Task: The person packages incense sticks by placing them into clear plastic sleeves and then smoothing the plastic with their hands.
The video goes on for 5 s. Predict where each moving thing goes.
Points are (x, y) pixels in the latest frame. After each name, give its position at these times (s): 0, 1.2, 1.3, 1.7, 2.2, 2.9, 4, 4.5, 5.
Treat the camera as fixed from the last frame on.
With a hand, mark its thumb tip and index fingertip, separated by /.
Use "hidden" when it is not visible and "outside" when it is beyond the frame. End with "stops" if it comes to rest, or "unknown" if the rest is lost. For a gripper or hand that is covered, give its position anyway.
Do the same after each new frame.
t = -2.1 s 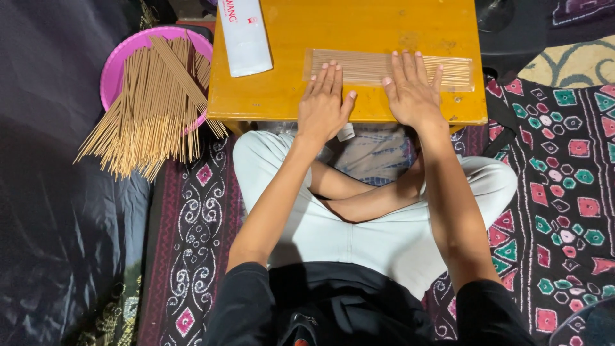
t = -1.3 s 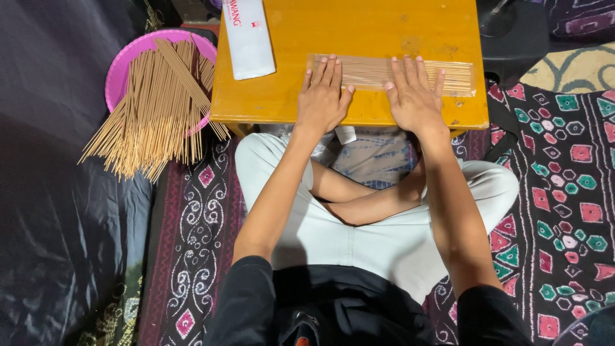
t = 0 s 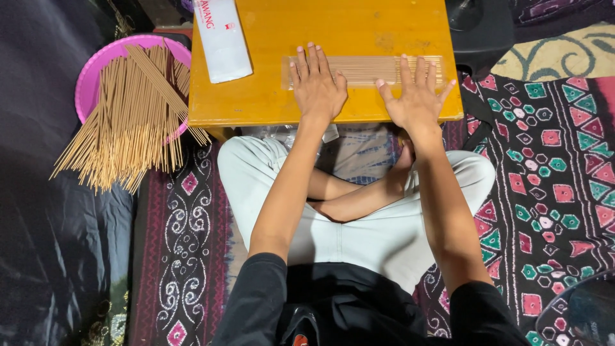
left hand: (339, 72)/(317, 47) (379, 71)/(372, 47) stops
right hand: (381, 79)/(404, 55) (385, 81)/(409, 58) (384, 81)/(409, 58) (408, 81)/(438, 60) (416, 71)/(443, 59) (423, 69)/(433, 58) (433, 74)/(430, 64) (430, 78)/(466, 44) (442, 72)/(477, 44)

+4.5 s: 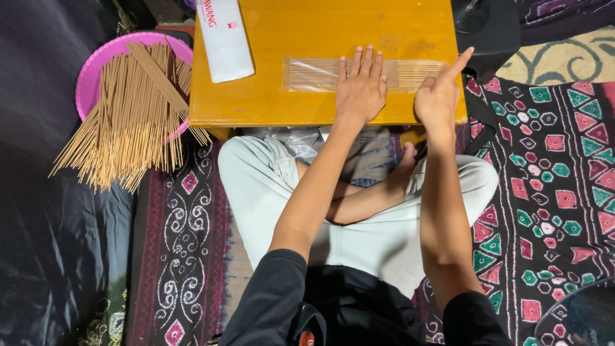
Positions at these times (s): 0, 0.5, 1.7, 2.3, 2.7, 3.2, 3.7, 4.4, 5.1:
left hand: (385, 76)/(379, 52) (385, 76)/(379, 52) (386, 77)/(379, 52) (385, 77)/(380, 52) (386, 77)/(379, 52) (384, 77)/(374, 51) (339, 72)/(318, 47) (313, 106)/(310, 89) (312, 114)/(306, 95)
right hand: (436, 81)/(474, 47) (449, 75)/(485, 48) (460, 55)/(491, 26) (458, 54)/(486, 28) (432, 60)/(440, 34) (401, 72)/(400, 54) (399, 71)/(400, 54) (402, 71)/(405, 50) (386, 99)/(382, 98)

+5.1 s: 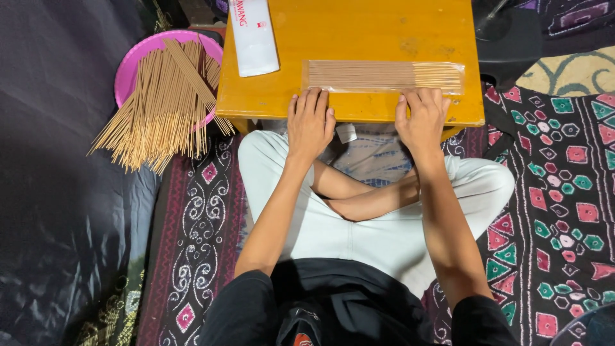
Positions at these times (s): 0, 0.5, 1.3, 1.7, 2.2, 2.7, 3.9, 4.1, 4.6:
left hand: (332, 108)/(327, 91) (331, 107)/(327, 90) (334, 104)/(328, 81) (334, 105)/(326, 82) (335, 105)/(318, 82) (324, 105)/(321, 85) (336, 87)/(323, 65) stops
right hand: (403, 97)/(400, 96) (404, 96)/(401, 91) (397, 85)/(407, 66) (385, 81)/(396, 59) (384, 82)/(394, 60) (389, 82)/(397, 59) (384, 91)/(391, 68) (385, 89)/(392, 68) (384, 92)/(393, 64)

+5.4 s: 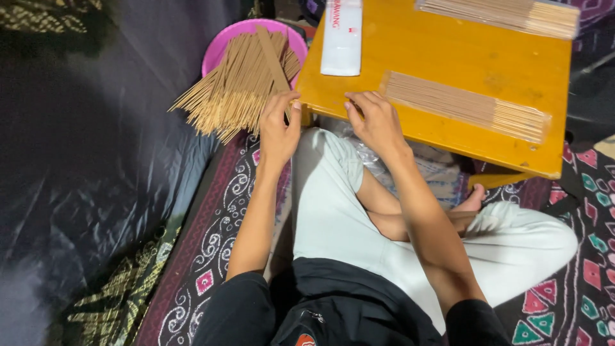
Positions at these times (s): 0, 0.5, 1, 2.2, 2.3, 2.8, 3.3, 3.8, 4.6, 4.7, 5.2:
single incense stick: hidden hidden hidden (286, 70) (293, 73) (433, 89) (482, 140) (485, 146) (507, 151) (508, 151) (521, 157)
left hand: (297, 103)/(301, 96) (239, 109)/(244, 104) (243, 107)/(249, 103) (279, 92)/(286, 92) (293, 83)/(305, 85) (450, 101)/(454, 98) (508, 148)/(510, 144) (493, 145)/(497, 147) (491, 140)/(494, 142) (493, 140)/(496, 142) (479, 139)/(482, 140)
right hand: (349, 105)/(345, 98) (282, 117)/(283, 118) (286, 113)/(294, 116) (315, 96)/(315, 99) (338, 104)/(337, 105) (523, 164)/(519, 153) (503, 163)/(506, 152) (516, 160)/(509, 154) (512, 153)/(504, 157) (515, 153)/(508, 156) (529, 160)/(526, 157)

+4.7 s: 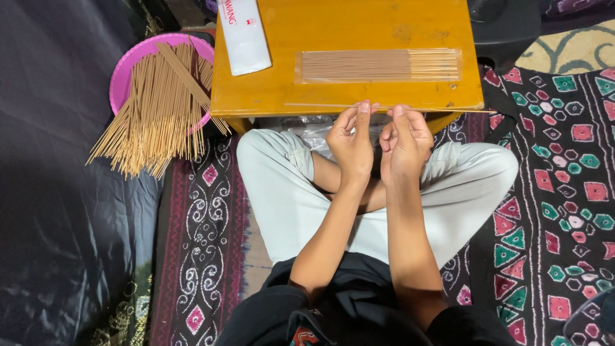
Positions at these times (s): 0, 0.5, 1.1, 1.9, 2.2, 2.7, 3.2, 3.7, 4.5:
single incense stick: (390, 108) (403, 109) (415, 106) (419, 110) (431, 109) (454, 110) (584, 97) (556, 83) (500, 78)
left hand: (367, 104)/(372, 105) (358, 107)/(362, 107) (337, 108)/(343, 108) (328, 111)/(330, 106) (333, 111)/(335, 105) (354, 101)/(354, 98) (385, 73)/(385, 75) (384, 79)/(385, 75) (397, 92)/(397, 78)
right hand: (400, 106)/(396, 111) (413, 108)/(412, 106) (426, 110)/(422, 104) (416, 110)/(415, 107) (428, 110)/(428, 104) (469, 110)/(460, 107) (590, 98)/(577, 99) (565, 80)/(551, 82) (516, 76)/(521, 72)

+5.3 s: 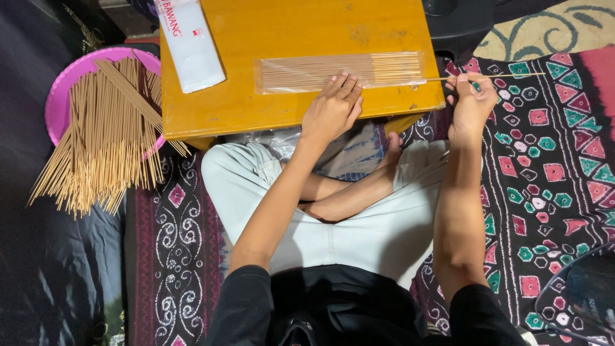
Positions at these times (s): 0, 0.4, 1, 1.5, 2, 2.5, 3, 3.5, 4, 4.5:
single incense stick: (454, 78) (441, 82) (430, 77) (422, 76) (412, 78) (401, 79) (389, 81) (375, 82) (370, 83) (364, 82)
right hand: (462, 74)/(464, 73) (455, 75)/(459, 76) (487, 72)/(479, 74) (480, 72)/(469, 71) (475, 71)/(464, 74) (481, 72)/(470, 75) (471, 72)/(460, 77) (454, 74)/(444, 76) (448, 80)/(443, 75) (441, 76)/(437, 74)

